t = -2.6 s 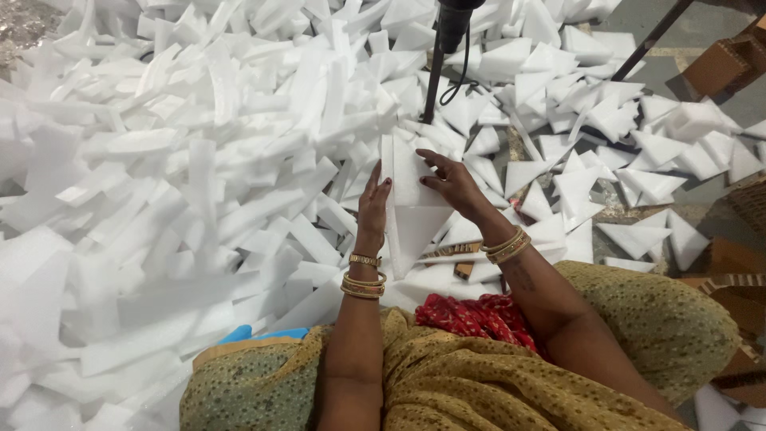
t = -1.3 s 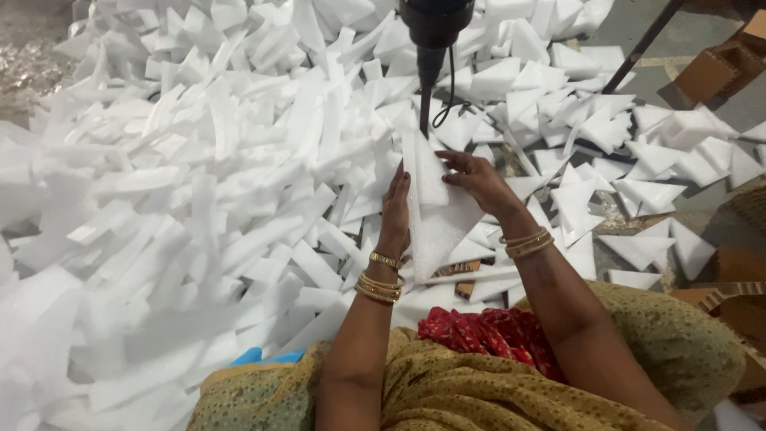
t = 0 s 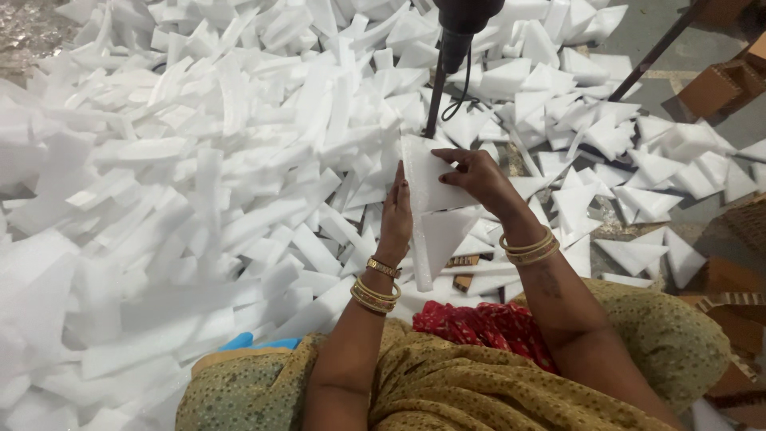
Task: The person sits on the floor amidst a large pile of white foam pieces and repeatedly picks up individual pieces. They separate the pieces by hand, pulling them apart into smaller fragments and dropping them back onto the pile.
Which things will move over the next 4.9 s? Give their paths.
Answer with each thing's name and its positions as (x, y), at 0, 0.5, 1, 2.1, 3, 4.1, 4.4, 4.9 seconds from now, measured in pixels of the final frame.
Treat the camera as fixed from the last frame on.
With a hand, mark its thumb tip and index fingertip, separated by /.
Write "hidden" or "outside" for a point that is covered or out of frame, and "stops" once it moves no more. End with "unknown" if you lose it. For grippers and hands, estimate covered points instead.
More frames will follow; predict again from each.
white foam strip with two triangles: (431, 208) (270, 172) hidden hidden hidden hidden hidden hidden
white foam strip: hidden hidden hidden (371, 201) (370, 184) (396, 208) stops
white foam triangle: hidden hidden hidden (438, 216) (403, 170) (433, 158) (443, 157) (429, 188)
brown cardboard piece: (462, 260) (462, 260) (455, 259) (422, 229) stops
left hand: (404, 183)/(403, 163) (260, 167)/(253, 157) (299, 207)/(303, 196) (367, 221)/(354, 206) (375, 174)/(354, 154) (404, 193)/(389, 170) (400, 187)/(401, 173) (398, 189)/(394, 168)
right hand: (442, 179)/(434, 155) (434, 191)/(431, 184) (471, 250)/(480, 238) (449, 217)/(456, 208) (420, 180)/(418, 166) (448, 159)/(455, 154) (453, 155)/(455, 139) (429, 177)/(429, 154)

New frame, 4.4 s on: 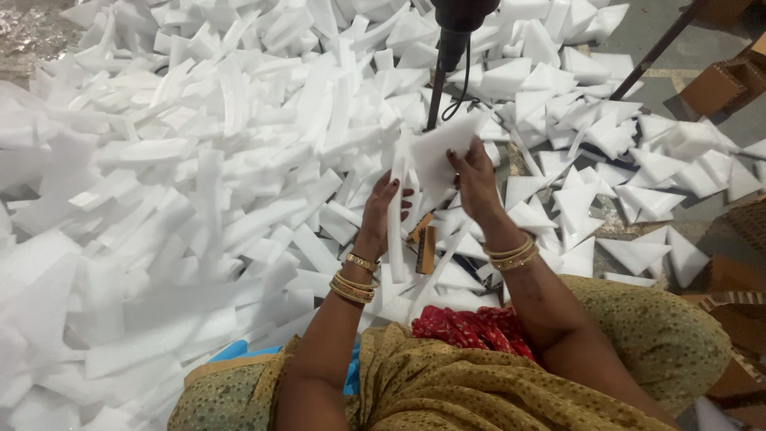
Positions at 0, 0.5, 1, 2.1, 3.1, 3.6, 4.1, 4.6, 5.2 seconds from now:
white foam strip: (396, 206) (398, 209) (399, 212) (433, 164) (409, 214) (376, 203) (355, 211) (382, 216) (388, 217)
white foam triangle: (440, 153) (427, 185) (427, 186) (457, 141) (435, 184) (398, 215) (391, 219) (411, 235) (416, 239)
left hand: (398, 184)/(399, 170) (396, 186)/(392, 165) (400, 190)/(393, 162) (418, 124)/(428, 112) (402, 188)/(401, 163) (381, 206)/(363, 179) (351, 197)/(339, 176) (379, 199)/(377, 183) (387, 199)/(386, 183)
right hand: (450, 151)/(452, 135) (427, 174)/(426, 151) (427, 177)/(423, 152) (460, 127)/(450, 109) (430, 172)/(424, 148) (409, 206)/(404, 197) (448, 219)/(452, 203) (453, 278)/(458, 241) (471, 248)/(470, 248)

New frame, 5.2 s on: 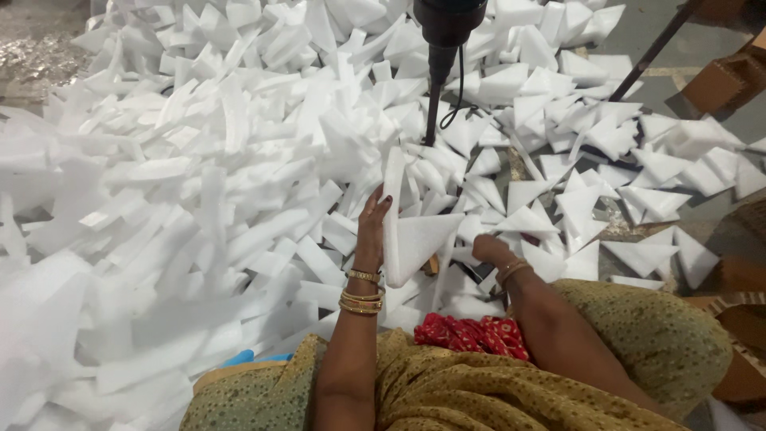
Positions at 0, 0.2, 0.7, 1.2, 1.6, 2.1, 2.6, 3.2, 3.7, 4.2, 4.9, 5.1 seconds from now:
white foam strip: (391, 218) (391, 217) (387, 224) (363, 202) (380, 214) (392, 217) (397, 220) (399, 220) (392, 221) stops
white foam triangle: (420, 239) (419, 238) (418, 234) (411, 233) (405, 232) (420, 236) (423, 239) (424, 239) (421, 240) stops
white foam triangle: (472, 229) (482, 223) (427, 178) (429, 168) (403, 179) (415, 187) (417, 191) (417, 193) (415, 191) (417, 192) stops
long thin foam strip: (445, 263) (453, 228) (376, 128) hidden hidden hidden hidden hidden hidden hidden hidden hidden
left hand: (390, 200)/(389, 184) (385, 196)/(386, 182) (382, 195)/(377, 179) (372, 198)/(353, 180) (377, 192)/(363, 173) (397, 200)/(378, 172) (402, 200)/(383, 170) (403, 200)/(384, 171) (395, 196)/(379, 170) (386, 196)/(379, 176) (394, 199)/(387, 176) (397, 201)/(387, 177)
right hand: (477, 249)/(476, 249) (499, 212)/(498, 211) (448, 180)/(440, 170) (450, 175)/(447, 159) (429, 185)/(420, 168) (422, 191)/(423, 178) (425, 192)/(414, 159) (421, 202)/(410, 163) (423, 199)/(416, 158) (430, 191)/(423, 189) (424, 195)/(419, 163) (426, 196)/(417, 167)

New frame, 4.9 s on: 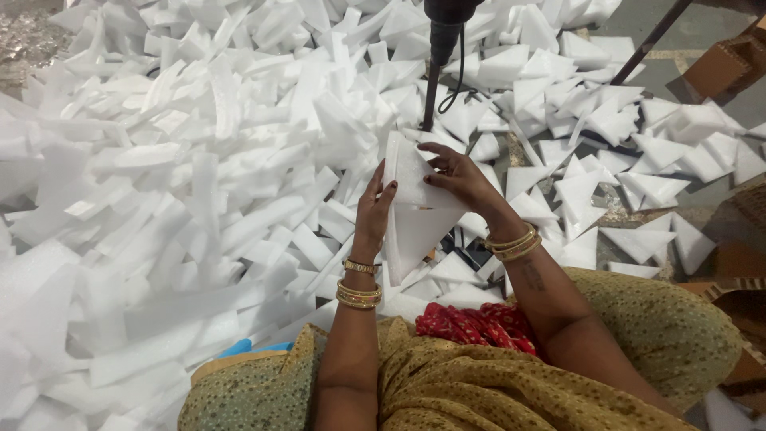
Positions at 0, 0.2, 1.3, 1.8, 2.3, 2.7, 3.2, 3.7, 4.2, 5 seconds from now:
white foam strip: (391, 210) (392, 211) (430, 160) (415, 211) (410, 215) (409, 216) (277, 162) hidden hidden hidden
white foam triangle: (420, 231) (419, 233) (472, 170) (451, 231) (441, 238) (439, 238) hidden hidden hidden hidden
white foam triangle: (419, 181) (419, 182) (454, 118) (442, 174) (436, 183) (439, 187) hidden hidden hidden hidden
white foam triangle: hidden hidden hidden hidden hidden hidden hidden (396, 268) (403, 265) (380, 186)
left hand: (394, 185)/(386, 162) (397, 187)/(386, 162) (413, 114)/(432, 108) (403, 181)/(405, 157) (402, 185)/(400, 159) (419, 200)/(401, 165) (268, 202)/(251, 182) (344, 213)/(337, 197) (405, 290)/(383, 253) (386, 204)/(373, 189)
right hand: (425, 181)/(419, 148) (427, 182)/(418, 152) (464, 118)/(452, 93) (449, 173)/(435, 142) (439, 178)/(425, 151) (439, 183)/(428, 148) (446, 182)/(441, 171) (449, 282)/(432, 253) (465, 288)/(445, 260) (445, 162)/(451, 157)

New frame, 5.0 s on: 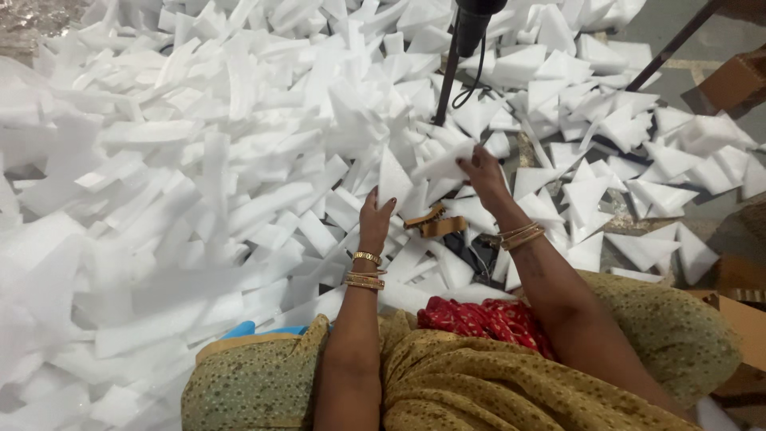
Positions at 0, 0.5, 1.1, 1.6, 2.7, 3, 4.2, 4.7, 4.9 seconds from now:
white foam triangle: (393, 181) (408, 234) (408, 234) (408, 234) (408, 234) (408, 234) hidden hidden hidden
white foam triangle: (448, 164) (450, 153) (432, 186) (433, 185) (425, 201) (409, 198) hidden hidden hidden
bunch of white foam pieces: hidden hidden hidden hidden (242, 254) (311, 260) (318, 220) (357, 179) (363, 189)
left hand: (395, 199)/(383, 184) (393, 208)/(375, 188) (357, 270)/(354, 267) (342, 184)/(316, 171) (214, 262)/(163, 250) (283, 227)/(251, 203) (283, 234)/(254, 238) (350, 206)/(336, 194) (364, 230)/(353, 209)
right hand: (457, 161)/(463, 156) (467, 146)/(469, 144) (445, 173)/(444, 170) (447, 174)/(447, 173) (432, 190)/(437, 189) (415, 188)/(421, 189) (370, 194)/(361, 192) (399, 183)/(400, 170) (419, 182)/(423, 175)

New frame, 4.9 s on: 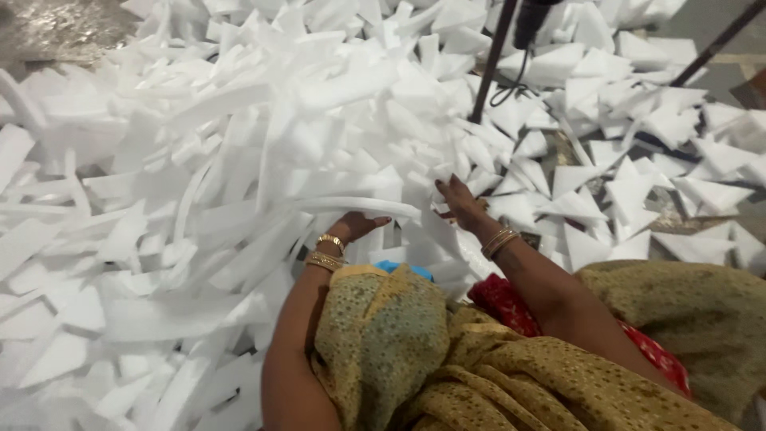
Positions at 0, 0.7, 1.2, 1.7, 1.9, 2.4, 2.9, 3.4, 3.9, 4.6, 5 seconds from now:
white foam strip: hidden hidden (417, 207) (443, 193) (445, 197) (435, 189) (443, 192) (448, 195) (457, 148) (465, 192) (415, 157)
white foam triangle: hidden (468, 196) (480, 161) (455, 164) (457, 167) (472, 172) (473, 169) (476, 170) (484, 118) (487, 161) (444, 165)
bunch of white foam pieces: (383, 192) (327, 193) hidden hidden hidden hidden hidden hidden hidden hidden hidden
left hand: (385, 231)/(374, 211) (451, 268)/(457, 243) (409, 189)/(409, 185) (440, 167)/(434, 148) (443, 168)/(443, 153) (434, 177)/(418, 142) (441, 162)/(442, 141) (447, 163)/(446, 140) (449, 98)/(458, 89) (454, 155)/(455, 129) (405, 164)/(394, 148)
right hand: (437, 181)/(441, 175) (492, 187)/(486, 189) (497, 164)/(492, 166) (463, 167)/(457, 151) (466, 171)/(466, 150) (478, 166)/(481, 146) (475, 165)/(474, 137) (478, 164)/(477, 136) (484, 99)/(478, 80) (490, 149)/(485, 121) (455, 167)/(456, 146)

